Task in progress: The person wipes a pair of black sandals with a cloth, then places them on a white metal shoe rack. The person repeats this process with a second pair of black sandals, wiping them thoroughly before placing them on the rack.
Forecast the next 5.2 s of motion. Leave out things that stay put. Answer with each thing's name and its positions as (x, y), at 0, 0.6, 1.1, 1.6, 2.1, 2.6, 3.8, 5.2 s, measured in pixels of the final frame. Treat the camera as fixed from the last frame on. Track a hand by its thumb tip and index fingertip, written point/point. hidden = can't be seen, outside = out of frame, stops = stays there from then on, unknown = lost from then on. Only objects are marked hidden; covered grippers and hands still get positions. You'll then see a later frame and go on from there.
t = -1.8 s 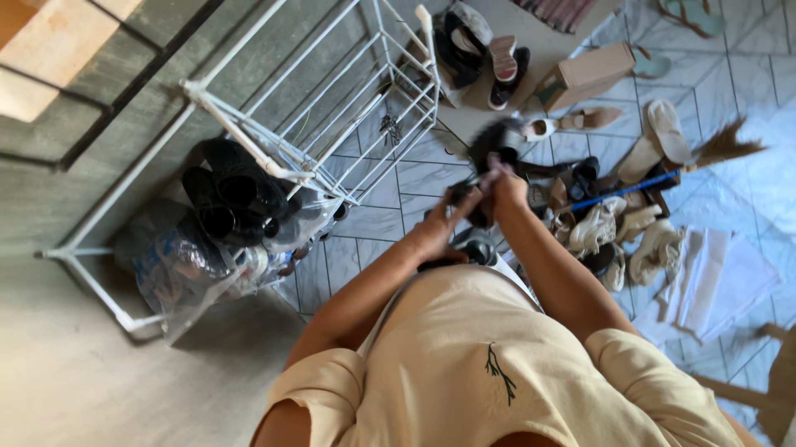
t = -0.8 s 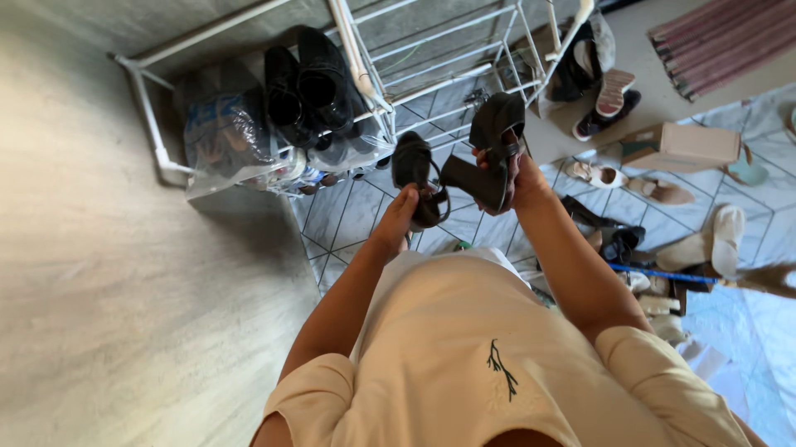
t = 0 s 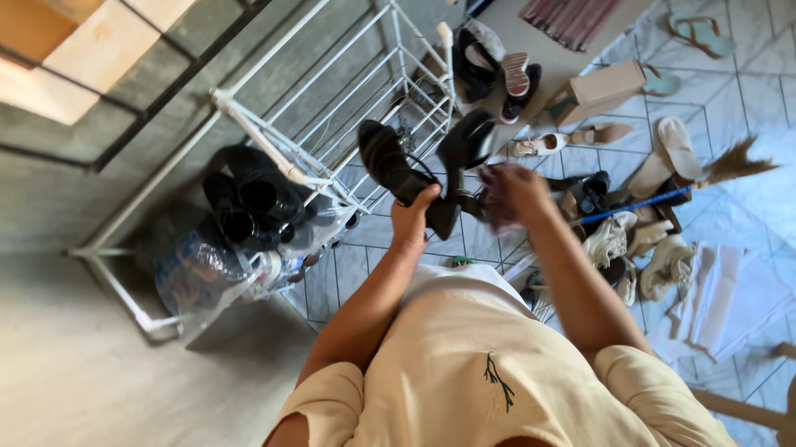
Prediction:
black block-heel sandal: (460, 155) (511, 183) (521, 217) (530, 218) (541, 211) (501, 182) (456, 214) (450, 164)
black block-heel sandal: (400, 171) (460, 157) (483, 189) (480, 186) (503, 169) (449, 175) (453, 135) (438, 131)
mauve cloth: (498, 199) (543, 145) (545, 184) (566, 182) (574, 191) (529, 195) (517, 197) (516, 198)
left hand: (434, 189)/(429, 186) (489, 212)/(476, 188) (507, 236)/(487, 213) (495, 234)/(490, 222) (506, 234)/(497, 201) (488, 185)/(493, 185) (443, 171)/(468, 177) (475, 182)/(476, 181)
right hand: (504, 166)/(494, 172) (558, 140)/(551, 128) (553, 173)/(547, 165) (582, 167)/(571, 166) (585, 168)/(569, 163) (529, 180)/(509, 161) (519, 191)/(499, 167) (525, 184)/(536, 163)

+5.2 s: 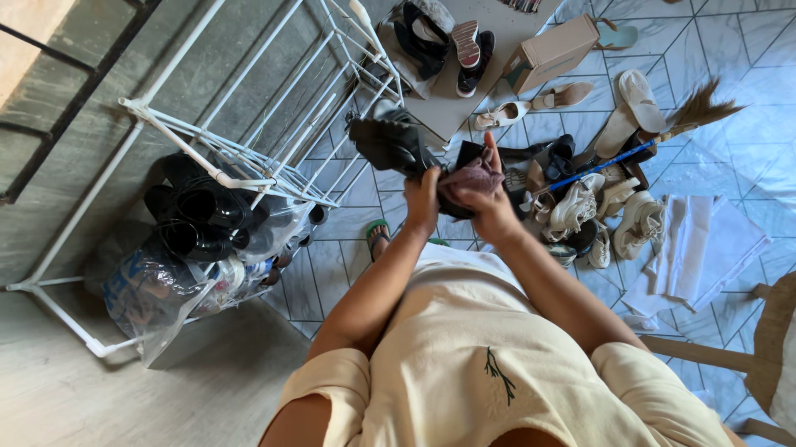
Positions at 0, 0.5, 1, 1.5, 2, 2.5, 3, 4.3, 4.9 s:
black block-heel sandal: (408, 151) (435, 162) (443, 175) (428, 153) (435, 163) (452, 178) (448, 169) (434, 159) (418, 148)
black block-heel sandal: (392, 118) (441, 127) (454, 137) (415, 115) (445, 111) (490, 119) (408, 183) hidden hidden
mauve cloth: (470, 184) (506, 149) (490, 147) (501, 173) (507, 162) (479, 195) (522, 151) (469, 181) (482, 182)
left hand: (434, 169)/(436, 168) (439, 171)/(463, 177) (446, 176)/(472, 179) (434, 164)/(455, 173) (448, 189)/(454, 188) (484, 235)/(498, 202) (455, 211)/(447, 201) (442, 195)/(441, 190) (447, 156)/(447, 168)
right hand: (477, 169)/(488, 146) (536, 131)/(502, 127) (498, 146)/(491, 122) (501, 180)/(504, 139) (515, 145)/(503, 138) (467, 221)/(470, 126) (547, 135)/(521, 115) (489, 159)/(468, 160) (501, 156)/(488, 150)

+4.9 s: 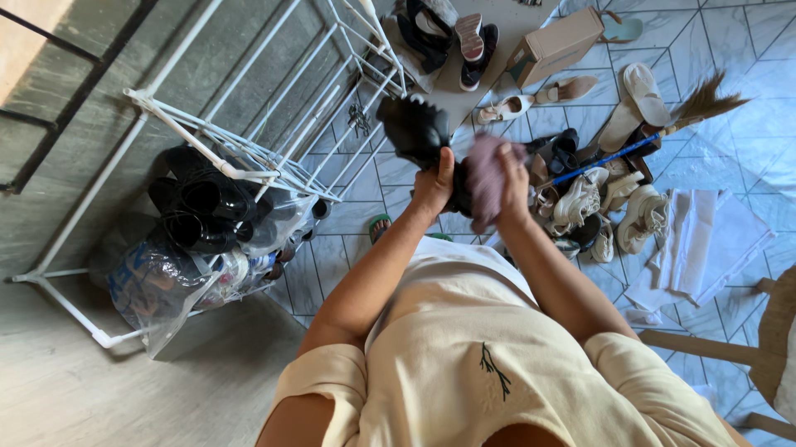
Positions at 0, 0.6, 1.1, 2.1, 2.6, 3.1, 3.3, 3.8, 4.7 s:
black block-heel sandal: (423, 143) (444, 139) (486, 125) (446, 146) (429, 151) (362, 66) outside outside outside
black block-heel sandal: hidden (386, 123) (436, 104) (422, 167) (382, 178) (323, 106) (297, 65) (280, 58) (284, 7)
mauve cloth: (485, 178) (536, 160) (504, 159) (510, 164) (500, 192) (386, 109) (344, 39) outside outside
left hand: (451, 150)/(451, 164) (471, 172)/(459, 173) (489, 197)/(469, 176) (470, 179)/(469, 183) (429, 163)/(436, 166) (369, 92)/(368, 90) (326, 56)/(331, 61) (266, 37)/(277, 43) (291, 14)/(281, 3)
right hand: (505, 152)/(493, 146) (545, 136)/(557, 132) (481, 164)/(493, 154) (499, 184)/(494, 177) (508, 151)/(497, 155) (360, 48)/(369, 65) outside outside outside

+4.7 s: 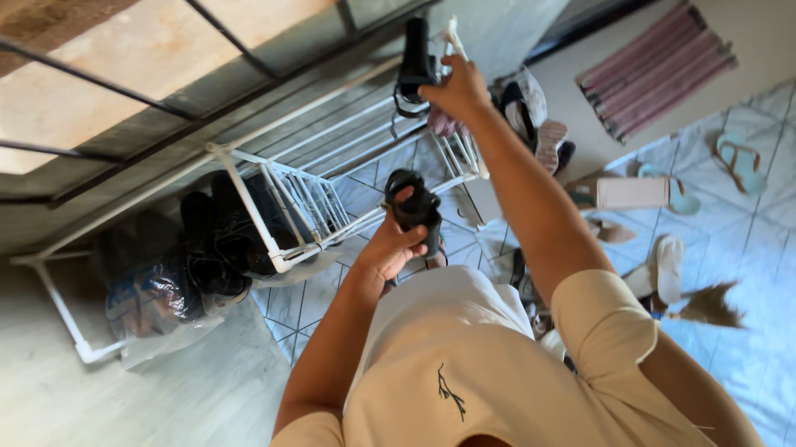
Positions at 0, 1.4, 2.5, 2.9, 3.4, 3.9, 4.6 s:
black block-heel sandal: (414, 209) (508, 211) (508, 205) (501, 204) (498, 206) (483, 228) (437, 245)
mauve cloth: (445, 120) (531, 161) (528, 174) (522, 175) (525, 179) (518, 183) (470, 241)
left hand: (420, 229)/(411, 194) (503, 183)/(489, 173) (509, 182)/(494, 176) (503, 182)/(491, 172) (505, 182)/(487, 167) (489, 206)/(474, 179) (421, 215)/(451, 238)
right hand: (426, 93)/(446, 61) (499, 153)/(503, 141) (493, 159)/(501, 160) (491, 157)/(496, 158) (496, 152)/(495, 153) (515, 154)/(512, 150) (492, 241)/(473, 218)

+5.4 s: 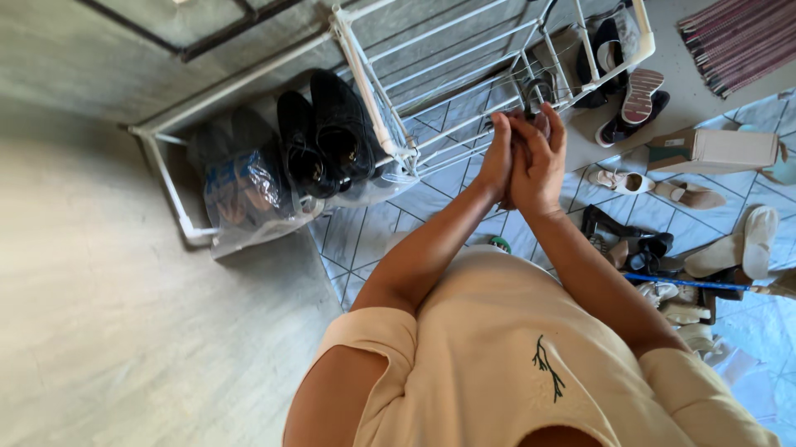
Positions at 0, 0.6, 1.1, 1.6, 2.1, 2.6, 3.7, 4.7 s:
black block-heel sandal: (532, 106) (511, 161) (492, 168) (495, 161) (513, 147) (574, 165) (666, 237) (627, 251)
mauve cloth: (517, 155) (569, 107) (611, 113) (544, 164) (579, 155) (755, 155) (767, 252) (680, 265)
left hand: (494, 116)/(533, 114) (521, 166)/(502, 150) (466, 181)/(459, 177) (501, 165)/(488, 164) (515, 161)/(493, 152) (530, 169)/(523, 148) (637, 205)/(637, 221) (632, 267)/(628, 243)
right hand: (524, 144)/(518, 123) (588, 94)/(611, 67) (654, 93)/(651, 78) (550, 165)/(543, 147) (602, 147)/(608, 119) (789, 144)/(715, 119) (777, 251)/(775, 251) (653, 263)/(676, 256)

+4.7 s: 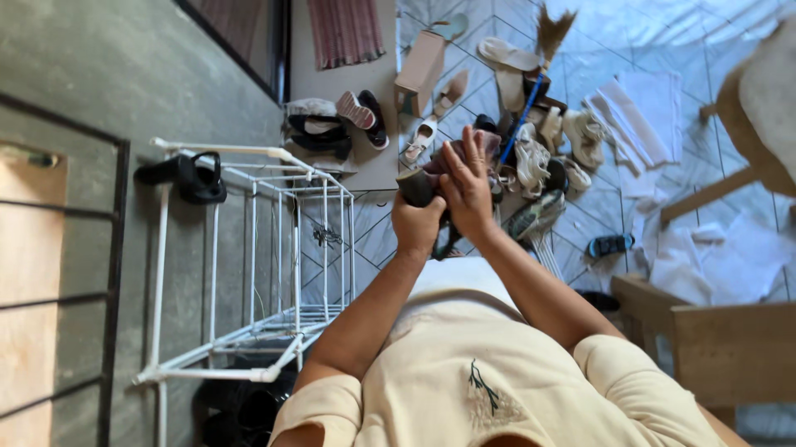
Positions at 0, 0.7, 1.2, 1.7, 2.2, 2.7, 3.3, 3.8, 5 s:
black block-heel sandal: (429, 192) (484, 194) (542, 162) (533, 134) (540, 129) (557, 144) (540, 146) (549, 155) (531, 121)
mauve cloth: (458, 155) (520, 159) (596, 151) (555, 143) (554, 138) (588, 138) (638, 106) (611, 107) (546, 140)
left hand: (443, 196)/(423, 186) (470, 205)/(461, 199) (514, 179)/(517, 183) (533, 171)/(515, 166) (544, 164)/(518, 161) (554, 172)/(534, 164) (511, 168)/(512, 168) (536, 166)/(535, 166) (510, 162)/(504, 163)
right hand: (449, 175)/(449, 155) (535, 144)/(536, 137) (606, 123)/(589, 118) (549, 151)/(545, 144) (551, 148)/(551, 141) (590, 116)/(565, 122) (652, 104)/(629, 91) (593, 106)/(584, 112) (551, 146)/(533, 147)

